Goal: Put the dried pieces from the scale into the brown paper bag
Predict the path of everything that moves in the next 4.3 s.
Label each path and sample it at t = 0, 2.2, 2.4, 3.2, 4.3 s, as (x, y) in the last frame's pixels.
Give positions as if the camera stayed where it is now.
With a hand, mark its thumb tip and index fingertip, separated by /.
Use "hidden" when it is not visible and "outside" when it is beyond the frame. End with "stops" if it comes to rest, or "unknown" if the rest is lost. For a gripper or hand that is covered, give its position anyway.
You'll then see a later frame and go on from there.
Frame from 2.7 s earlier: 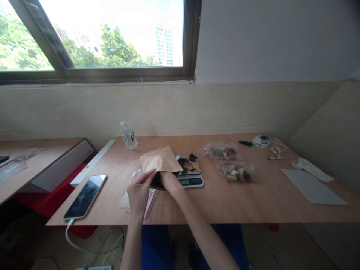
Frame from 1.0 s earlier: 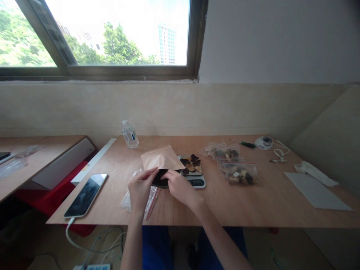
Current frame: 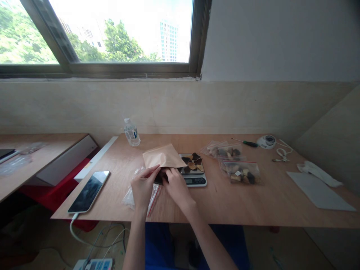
right hand: (165, 177)/(160, 173) (158, 166)/(153, 164) (162, 170)/(157, 169) (192, 171)/(191, 172) (162, 178)/(159, 175)

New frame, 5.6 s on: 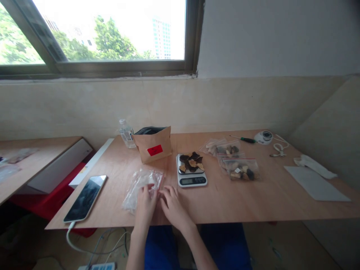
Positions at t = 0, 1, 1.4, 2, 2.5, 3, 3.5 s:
clear zip bag with red seal: (147, 187) (174, 172) (168, 164) (170, 165) (170, 166) (169, 167) (173, 167)
handful of dried peel pieces: (195, 163) (195, 163) (195, 163) (193, 161) (194, 161) (201, 157) (178, 162)
left hand: (156, 187)/(154, 185) (160, 176)/(160, 177) (161, 165)/(160, 168) (164, 165)/(164, 168) (164, 166)/(164, 169) (164, 167)/(164, 170) (168, 167)/(169, 169)
right hand: (163, 199)/(158, 194) (191, 173)/(189, 175) (190, 162)/(199, 152) (195, 162)/(193, 159) (195, 162)/(194, 160) (203, 157)/(202, 157) (177, 161)/(172, 163)

